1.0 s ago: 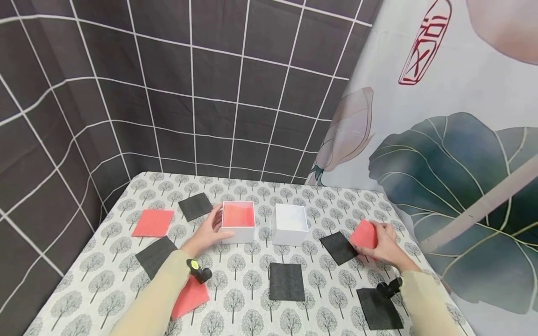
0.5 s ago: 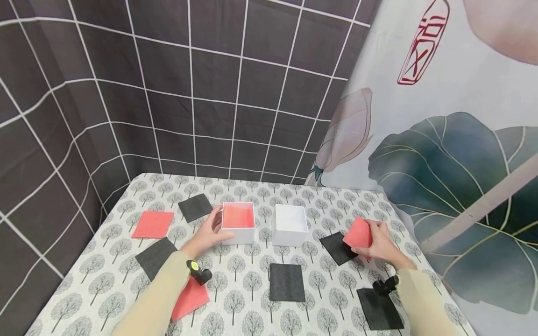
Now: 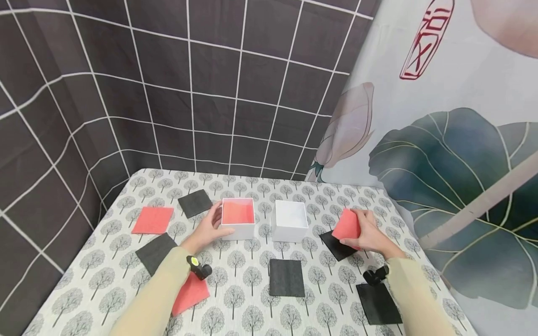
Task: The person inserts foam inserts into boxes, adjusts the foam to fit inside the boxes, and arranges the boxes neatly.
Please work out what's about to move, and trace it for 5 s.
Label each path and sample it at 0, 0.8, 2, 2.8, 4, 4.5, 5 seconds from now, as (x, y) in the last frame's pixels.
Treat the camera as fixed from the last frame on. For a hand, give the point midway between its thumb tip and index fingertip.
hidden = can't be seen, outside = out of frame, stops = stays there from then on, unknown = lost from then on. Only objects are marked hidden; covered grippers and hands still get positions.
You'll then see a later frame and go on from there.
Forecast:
red foam square: (346, 225) (331, 228) (303, 215) (286, 212) (268, 206) (253, 198) (235, 202)
right hand: (351, 226) (337, 229) (309, 219) (290, 214) (275, 209) (257, 202) (239, 204)

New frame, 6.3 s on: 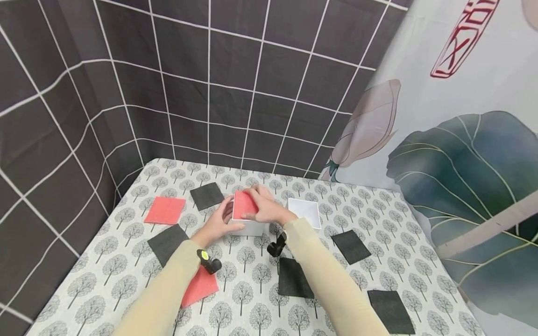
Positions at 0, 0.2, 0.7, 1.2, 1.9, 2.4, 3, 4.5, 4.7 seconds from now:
right hand: (244, 203) (244, 198) (243, 198) (242, 205) (259, 199) (258, 207) (248, 207) (283, 208) (292, 216)

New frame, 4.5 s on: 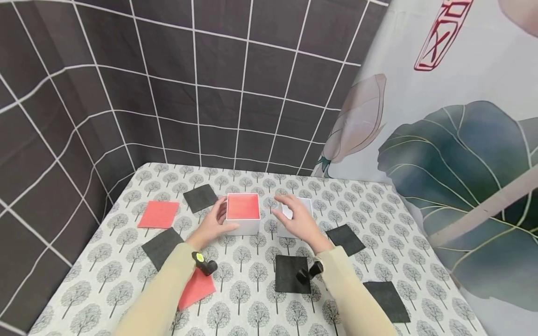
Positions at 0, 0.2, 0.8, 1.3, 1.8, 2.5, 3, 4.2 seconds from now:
black foam square: (292, 273) (292, 273) (292, 273) (291, 274) (293, 276) (304, 275) (313, 264) (300, 209)
left hand: (235, 211) (235, 211) (227, 195) (274, 197) (294, 212) (288, 218) (289, 218) (293, 221)
right hand: (276, 205) (285, 213) (298, 260) (297, 278) (297, 280) (308, 279) (317, 268) (304, 214)

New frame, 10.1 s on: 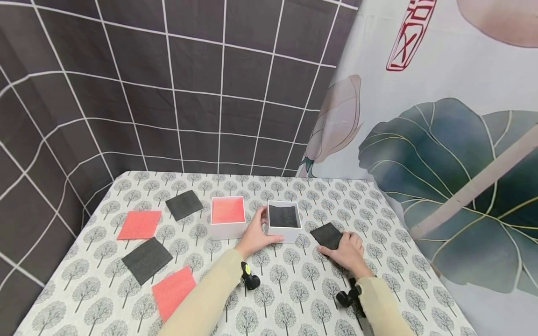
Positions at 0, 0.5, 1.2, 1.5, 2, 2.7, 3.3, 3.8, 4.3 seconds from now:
black foam square: (327, 236) (326, 236) (320, 220) (311, 216) (295, 211) (286, 210) (282, 212) stops
right hand: (335, 241) (336, 240) (327, 224) (318, 220) (302, 215) (293, 212) (290, 213) (288, 211) (280, 215)

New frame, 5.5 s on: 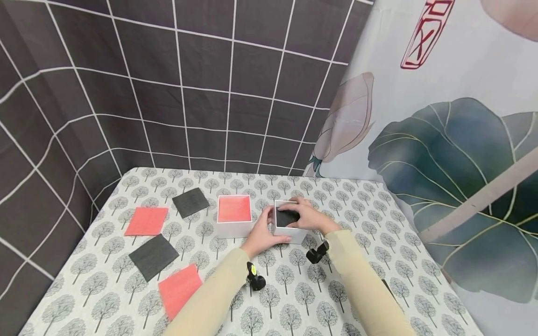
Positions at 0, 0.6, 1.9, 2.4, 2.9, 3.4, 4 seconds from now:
black foam square: (372, 306) (372, 306) (372, 306) (372, 306) (377, 303) (379, 302) (375, 296)
right hand: (286, 219) (294, 214) (339, 237) (359, 266) (370, 294) (380, 305) (376, 296)

